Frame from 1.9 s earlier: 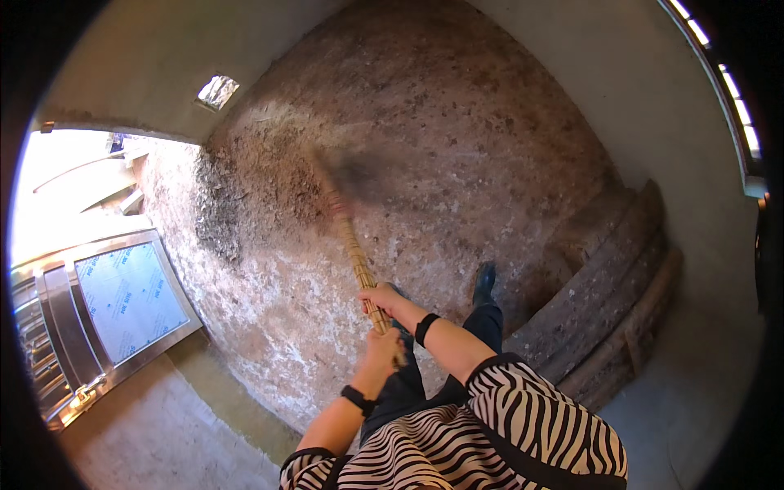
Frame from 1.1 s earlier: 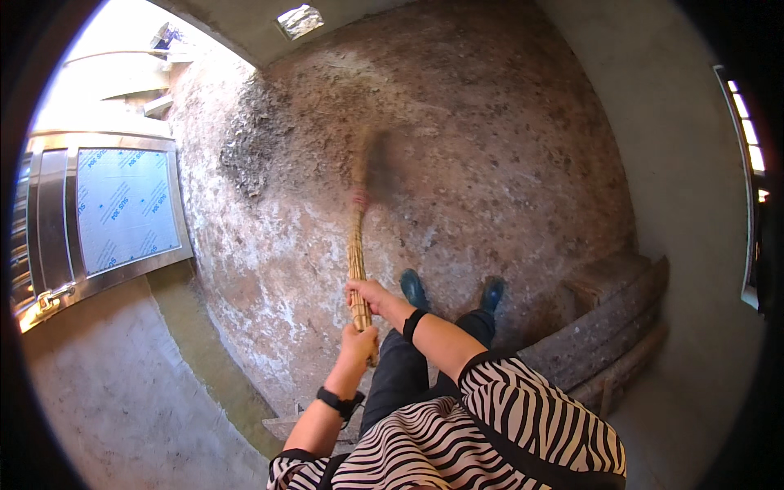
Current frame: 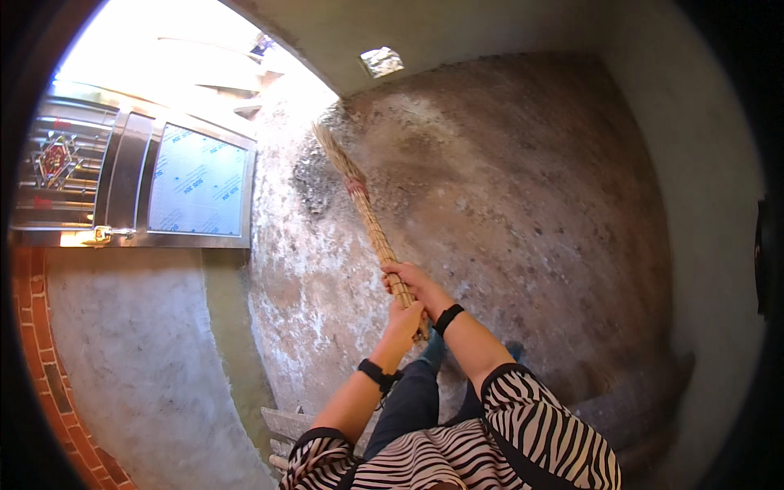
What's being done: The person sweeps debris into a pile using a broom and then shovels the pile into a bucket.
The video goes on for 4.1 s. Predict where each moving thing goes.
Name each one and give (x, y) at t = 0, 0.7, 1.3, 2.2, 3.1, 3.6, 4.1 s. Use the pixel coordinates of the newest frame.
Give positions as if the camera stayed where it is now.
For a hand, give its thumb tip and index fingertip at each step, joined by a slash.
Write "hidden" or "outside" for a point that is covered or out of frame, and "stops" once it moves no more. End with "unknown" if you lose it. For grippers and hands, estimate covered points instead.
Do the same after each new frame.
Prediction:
straw broom with pink binding: (365, 211) (646, 326) (562, 132) (679, 149) (658, 96) (638, 57) (621, 32)
left hand: (421, 303)/(420, 304) (615, 382)/(611, 382) (601, 234)/(597, 231) (711, 224)/(710, 223) (686, 144)/(687, 146) (657, 88)/(658, 89) (633, 50)/(635, 51)
right hand: (385, 266)/(385, 271) (616, 345)/(613, 351) (570, 198)/(575, 206) (685, 195)/(688, 200) (667, 122)/(670, 128) (641, 76)/(645, 80) (619, 48)/(625, 53)

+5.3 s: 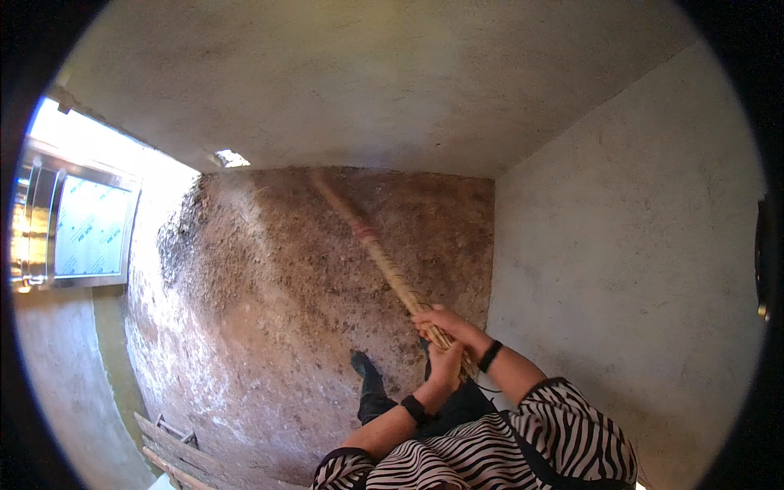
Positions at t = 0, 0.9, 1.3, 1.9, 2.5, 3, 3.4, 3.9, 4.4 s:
straw broom with pink binding: (376, 254) (341, 278) (381, 332) (401, 349) (261, 358) (308, 393) (210, 359) (289, 328) (205, 260)
left hand: (460, 339)/(458, 337) (414, 366)/(405, 358) (365, 402)/(367, 404) (422, 435)/(421, 438) (294, 424)/(294, 426) (292, 449)/(292, 450) (247, 427)/(244, 427) (273, 390)/(272, 393) (252, 352)/(257, 353)
right hand: (425, 314)/(430, 325) (387, 338)/(387, 346) (354, 373)/(357, 378) (404, 397)/(406, 404) (273, 396)/(276, 398) (299, 419)/(299, 423) (230, 401)/(233, 404) (278, 357)/(279, 364) (239, 324)/(241, 329)

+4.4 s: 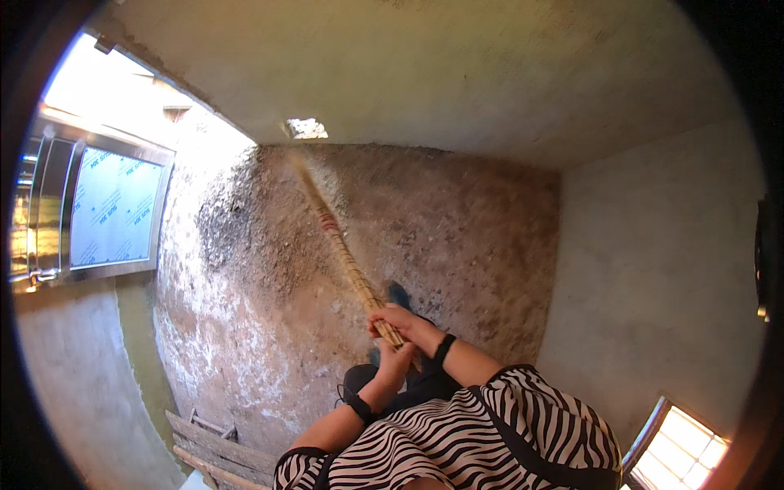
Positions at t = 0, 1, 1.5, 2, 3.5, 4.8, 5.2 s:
straw broom with pink binding: (338, 245) (321, 223) (394, 235) (321, 220) (291, 244) (226, 254) (264, 259)
left hand: (421, 344)/(422, 345) (266, 382)/(270, 379) (284, 411)/(286, 409) (287, 398)/(289, 395) (288, 407)/(292, 405) (287, 386)/(290, 382) (363, 373)/(366, 368)
right hand: (381, 315)/(382, 320) (361, 292)/(368, 289) (372, 234)/(373, 244) (351, 282)/(353, 286) (281, 294)/(284, 295) (273, 273)/(276, 275) (310, 231)/(313, 229)

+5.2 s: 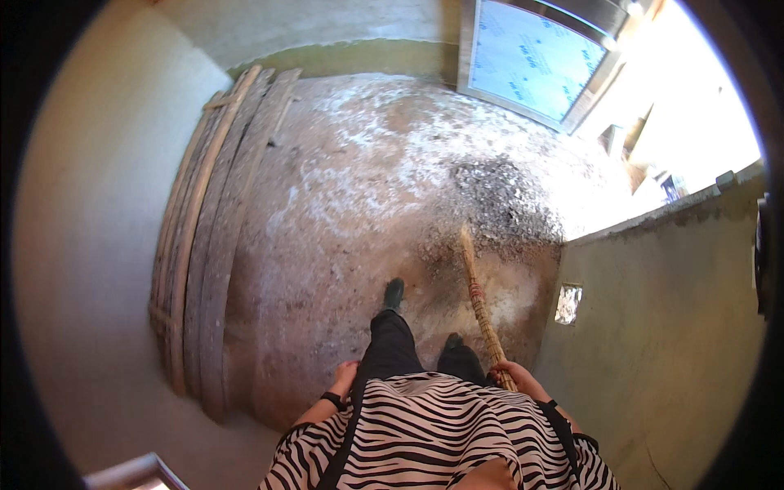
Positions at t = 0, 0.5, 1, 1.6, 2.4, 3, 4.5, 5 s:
straw broom with pink binding: (479, 306) (418, 360) (389, 400) (499, 305) (549, 280) (418, 297) (468, 203) (410, 278)
left hand: (356, 364)/(358, 363) (374, 435)/(377, 432) (373, 489)/outside (393, 435)/(394, 428) (394, 443)/(394, 438) (347, 422)/(348, 419) (287, 213)/(290, 216) (297, 141)/(299, 144)
right hand: (493, 363)/(494, 366) (448, 393)/(451, 395) (425, 400)/(424, 407) (521, 359)/(522, 360) (559, 323)/(561, 327) (452, 304)/(454, 309) (463, 247)/(458, 252) (352, 295)/(347, 295)

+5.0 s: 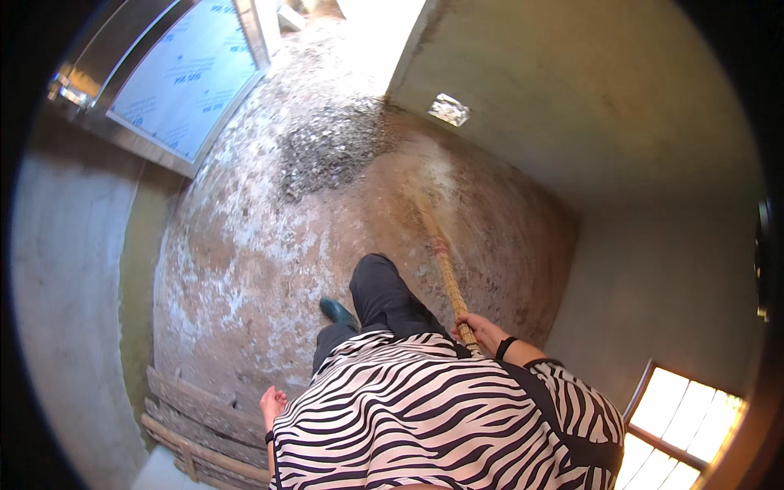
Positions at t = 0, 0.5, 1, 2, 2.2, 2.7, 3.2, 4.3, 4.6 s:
straw broom with pink binding: (445, 263) (425, 228) (426, 242) (354, 264) (324, 222) (330, 196) (250, 219) (230, 198) (166, 252)
left hand: (276, 384)/(277, 382) (237, 319)/(239, 314) (224, 259)/(228, 257) (171, 218)/(175, 217) (165, 243)/(170, 242) (176, 251)/(179, 250) (173, 305)/(176, 303) (164, 322)/(168, 320) (156, 341)/(159, 339)
right hand: (462, 320)/(460, 324) (397, 251)/(392, 256) (398, 292)/(397, 294) (314, 256)/(310, 260) (280, 220)/(275, 222) (298, 261)/(296, 267) (256, 262)/(257, 266) (237, 261)/(238, 265) (179, 276)/(181, 280)

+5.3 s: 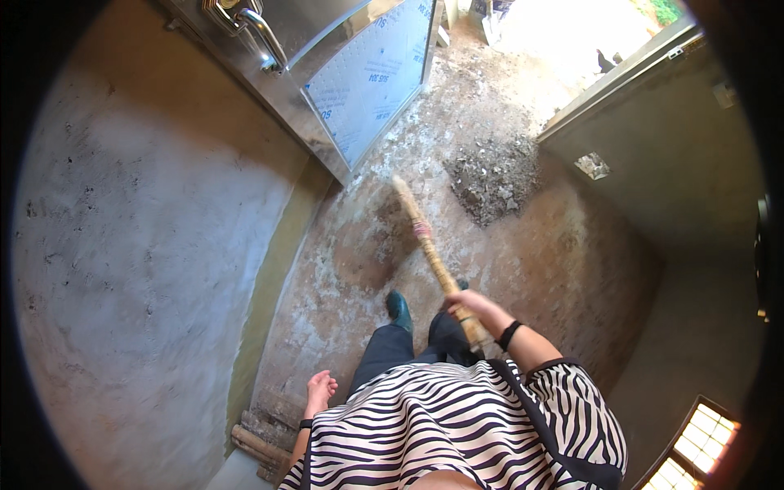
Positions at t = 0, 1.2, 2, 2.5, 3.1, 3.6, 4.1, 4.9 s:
straw broom with pink binding: (428, 246) (449, 154) (434, 96) (492, 83) (485, 42) (543, 79) (546, 58) (530, 59)
left hand: (326, 375)/(327, 372) (352, 279)/(350, 276) (330, 159)/(332, 161) (355, 115)/(357, 118) (420, 52)/(419, 57) (482, 14)/(483, 18) outside outside
right hand: (439, 299)/(440, 305) (459, 185)/(458, 190) (451, 125)/(441, 129) (489, 102)/(484, 105) (512, 72)/(502, 70) (554, 98)/(549, 100) (549, 59)/(544, 63) (529, 26)/(528, 37)

